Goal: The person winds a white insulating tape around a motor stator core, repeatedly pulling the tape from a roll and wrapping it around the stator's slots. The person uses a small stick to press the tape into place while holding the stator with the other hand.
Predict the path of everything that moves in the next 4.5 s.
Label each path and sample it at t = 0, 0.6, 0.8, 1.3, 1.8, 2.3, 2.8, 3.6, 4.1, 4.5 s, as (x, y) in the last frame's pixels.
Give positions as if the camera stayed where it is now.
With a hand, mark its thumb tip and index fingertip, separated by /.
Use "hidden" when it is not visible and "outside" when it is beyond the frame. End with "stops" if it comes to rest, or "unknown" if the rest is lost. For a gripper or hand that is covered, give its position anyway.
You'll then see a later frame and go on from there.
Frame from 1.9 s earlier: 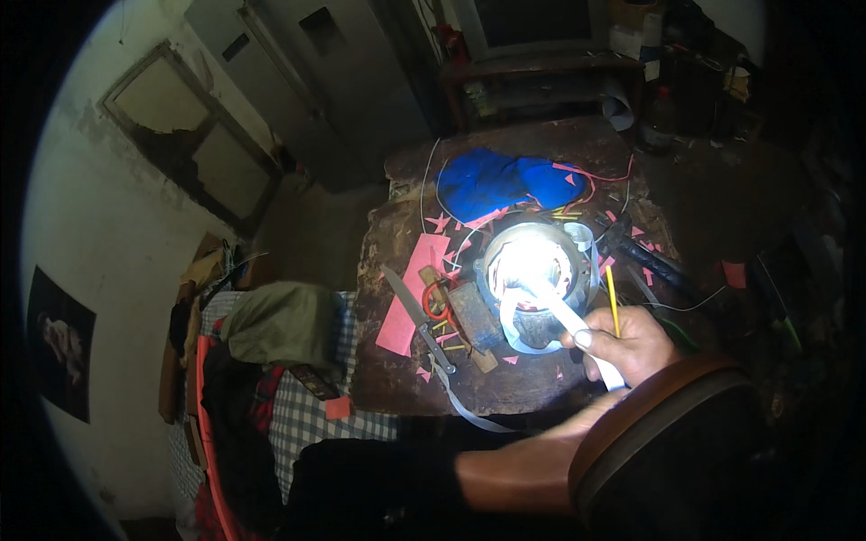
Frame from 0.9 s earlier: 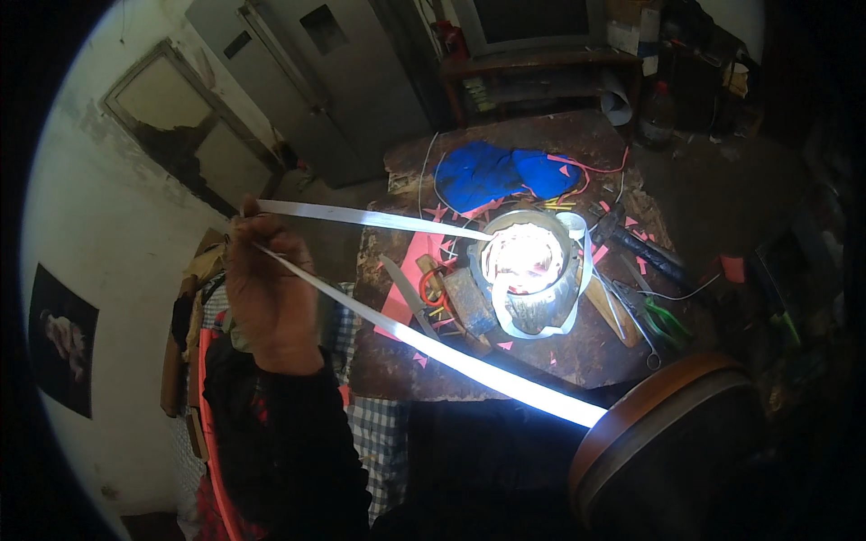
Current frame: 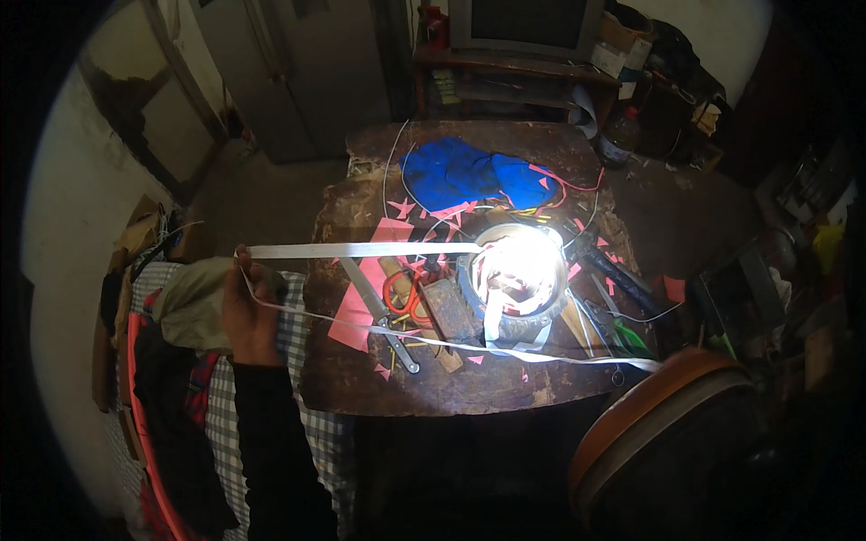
white insulating tape: (325, 250) (314, 322) (320, 333) (351, 296) (365, 300) (368, 299) (364, 295) (368, 283) stops
thin yellow bamboo stick: hidden (534, 452) (508, 444) (536, 402) (543, 365) (660, 359) (634, 328) (601, 292) (631, 297) (624, 299)
left hand: (229, 266)/(238, 248) (281, 277)/(289, 274) (285, 274)/(290, 272) (497, 406)/(508, 376) (494, 358)/(507, 364) (497, 353)/(512, 352) (495, 337)/(508, 335) (506, 373)/(502, 362) (507, 343)/(510, 334) (504, 341)/(509, 335)
right hand: (662, 373)/(663, 368) (528, 443)/(511, 421) (512, 435)/(497, 414) (522, 403)/(513, 382) (544, 394)/(542, 358) (564, 368)/(565, 354) (547, 366)/(528, 341) (506, 277)/(507, 270) (531, 278)/(539, 279) (532, 279)/(540, 279)

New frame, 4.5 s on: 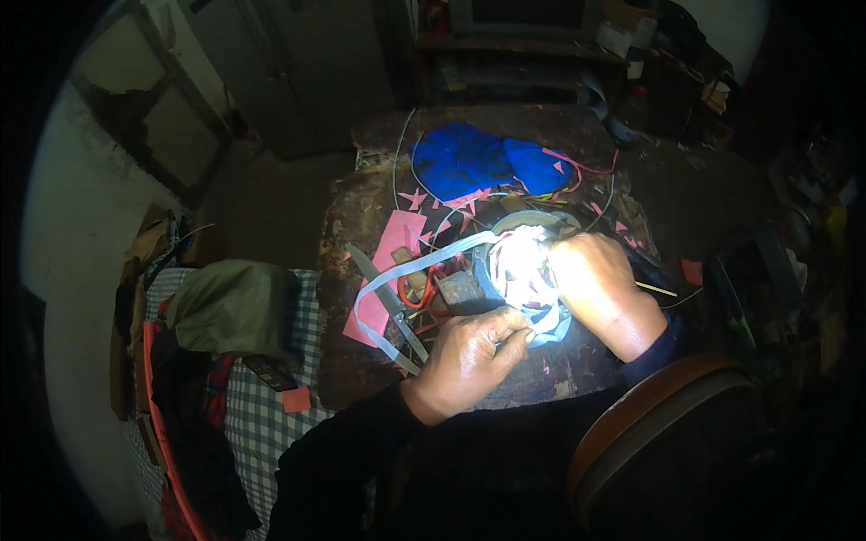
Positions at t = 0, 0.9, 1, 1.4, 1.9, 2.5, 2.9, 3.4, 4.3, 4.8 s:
white insulating tape: (376, 283) (462, 372) (460, 374) (453, 372) (538, 337) (607, 340) (611, 379) (512, 319) (558, 313) (340, 202)
thin yellow bamboo stick: (647, 287) (655, 210) (642, 184) (594, 154) (509, 171) (555, 258) (520, 207) (555, 197) (649, 201) (621, 221)
left hand: (525, 335)/(529, 328) (454, 246)/(453, 229) (447, 231)/(452, 225) (442, 269)/(439, 276) (559, 437)/(562, 406) (626, 435)/(631, 410) (584, 357)/(589, 331) (501, 231)/(494, 225) (435, 233)/(436, 226) (106, 184)/(98, 178)
right hand: (551, 268)/(559, 268) (588, 228)/(585, 222) (580, 209)/(570, 196) (531, 214)/(524, 206) (528, 187)/(528, 187) (557, 307)/(568, 300) (511, 259)/(512, 270) (525, 232)/(518, 241) (602, 202)/(584, 221) (580, 230)/(564, 241)

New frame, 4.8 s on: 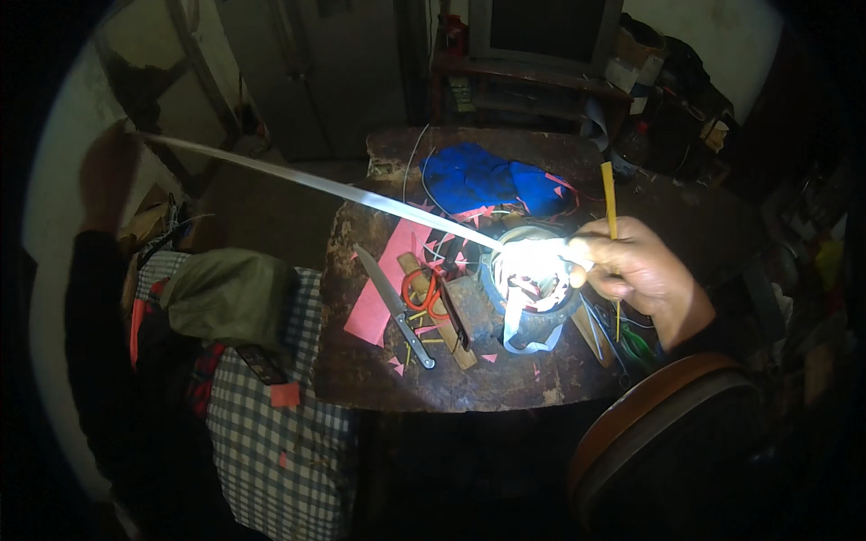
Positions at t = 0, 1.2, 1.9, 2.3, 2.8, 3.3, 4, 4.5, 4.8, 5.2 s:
white insulating tape: (365, 199) (383, 313) (488, 245) (482, 233) (570, 390) (514, 314) (493, 335) (514, 310) (553, 361) (553, 367)
thin yellow bamboo stick: (613, 237) (508, 236) (510, 222) (556, 225) (566, 280) (514, 160) (485, 186) (576, 207) (558, 289) (579, 342)
left hand: (126, 150)/(119, 142) (495, 257)/(494, 248) (484, 241)/(474, 255) (459, 217)/(462, 229) (575, 431)/(608, 399) (474, 246)/(492, 271) (466, 283)/(479, 319) (492, 233)/(495, 261) (628, 435)/(617, 414) (626, 461)/(633, 429)
right hand: (577, 242)/(563, 252) (519, 269)/(515, 273) (510, 267)/(507, 260) (535, 229)/(525, 233) (538, 309)/(527, 318) (504, 198)/(502, 213) (493, 195)/(500, 196) (561, 213)/(555, 235) (533, 323)/(528, 339) (549, 393)/(543, 358)

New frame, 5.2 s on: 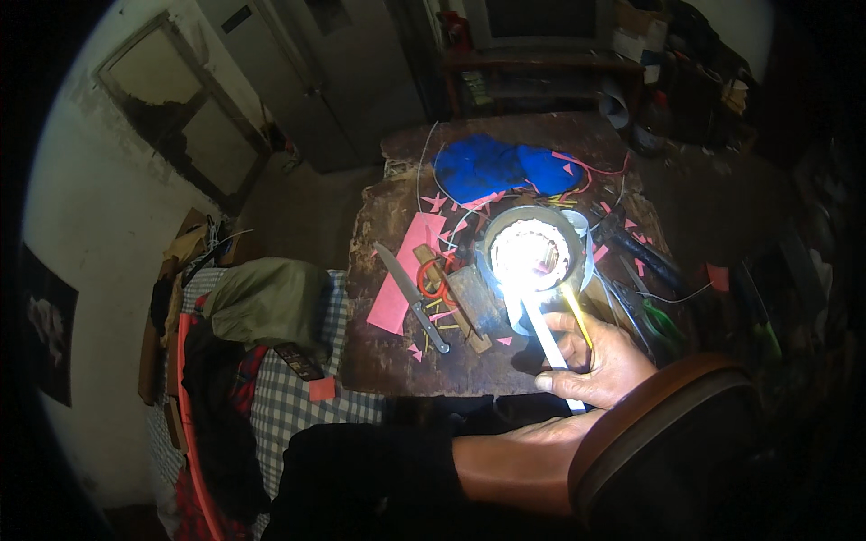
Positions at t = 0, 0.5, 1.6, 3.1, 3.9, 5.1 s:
white insulating tape: (549, 345) (506, 360) (322, 246) (329, 335) (358, 319) (369, 304)
thin yellow bamboo stick: (578, 318) (561, 389) hidden (541, 471) hidden hidden
left hand: (630, 448)/(636, 413) (467, 311)/(491, 315) (216, 299)/(230, 252) (314, 303)/(326, 302) (505, 378)/(517, 367) (502, 351)/(512, 345)
right hand: (547, 372)/(543, 336) (520, 417)/(504, 406) (638, 420)/(634, 417) (519, 442)/(511, 430) (524, 368)/(526, 362) (556, 364)/(527, 331)

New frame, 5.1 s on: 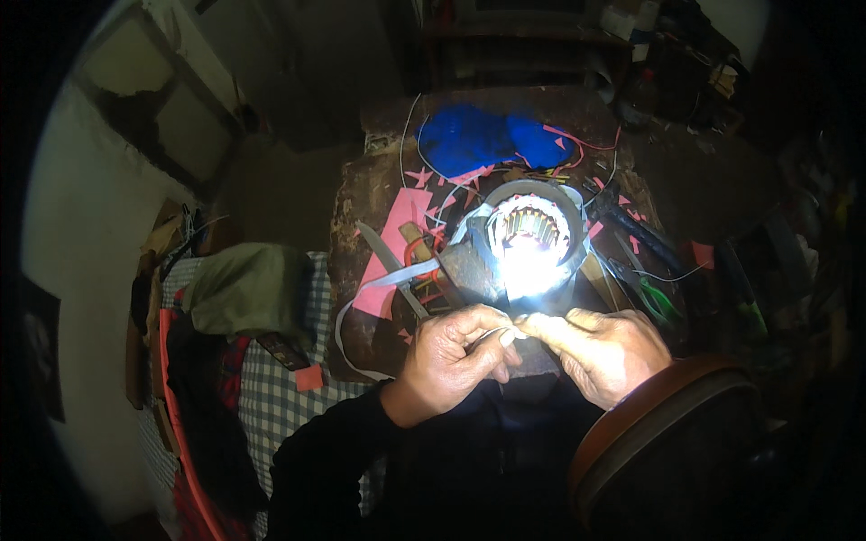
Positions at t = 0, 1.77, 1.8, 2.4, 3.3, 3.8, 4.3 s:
white insulating tape: (359, 291) (408, 275) (408, 276) (404, 274) (400, 275) (387, 280) (384, 279)
thin yellow bamboo stick: hidden (632, 236) (632, 237) (636, 239) (632, 234) (638, 232) (553, 108)
left hand: (505, 336)/(515, 330) (524, 325)/(528, 295) (524, 325)/(527, 295) (522, 323)/(527, 295) (524, 307)/(523, 287) (528, 301)/(527, 283) (533, 303)/(531, 290)
right hand: (564, 349)/(534, 315) (531, 254)/(534, 248) (530, 252)/(533, 246) (531, 249)/(543, 245) (535, 238)/(541, 240) (538, 237)/(539, 234) (512, 197)/(507, 187)

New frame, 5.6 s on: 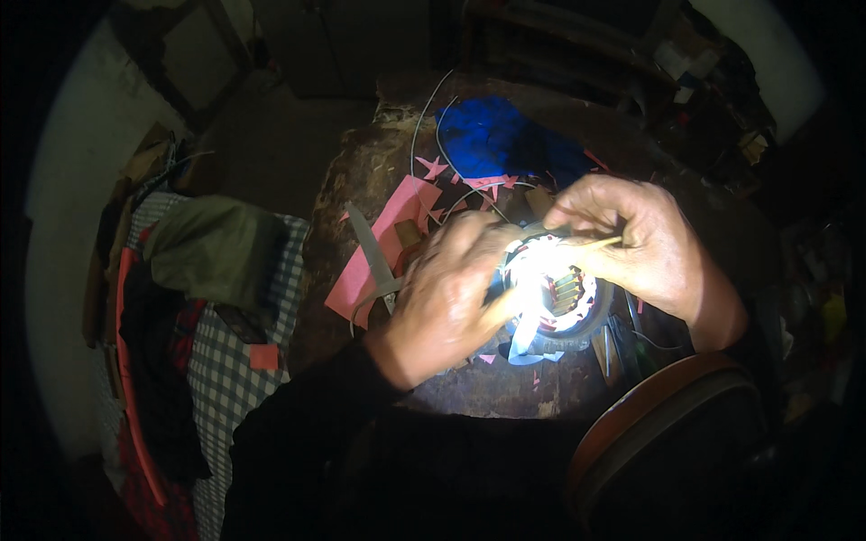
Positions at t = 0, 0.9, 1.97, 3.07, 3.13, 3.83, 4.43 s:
white insulating tape: (525, 318) (410, 284) (228, 422) (403, 265) (381, 258) (423, 302) (486, 280)
thin yellow bamboo stick: (598, 243) (512, 325) hidden (720, 421) (699, 376) (555, 239) (542, 235)
left hand: (517, 289)/(511, 237) (400, 312)/(408, 316) (493, 291)/(460, 213) (413, 264)/(420, 248) (362, 278)/(367, 256) (335, 294)/(325, 247) (475, 264)/(493, 282)
right hand: (559, 255)/(549, 226) (471, 338)/(468, 319) outside/(214, 480) (649, 455)/(644, 388) (631, 406)/(616, 347) (544, 300)/(528, 287) (537, 294)/(526, 291)

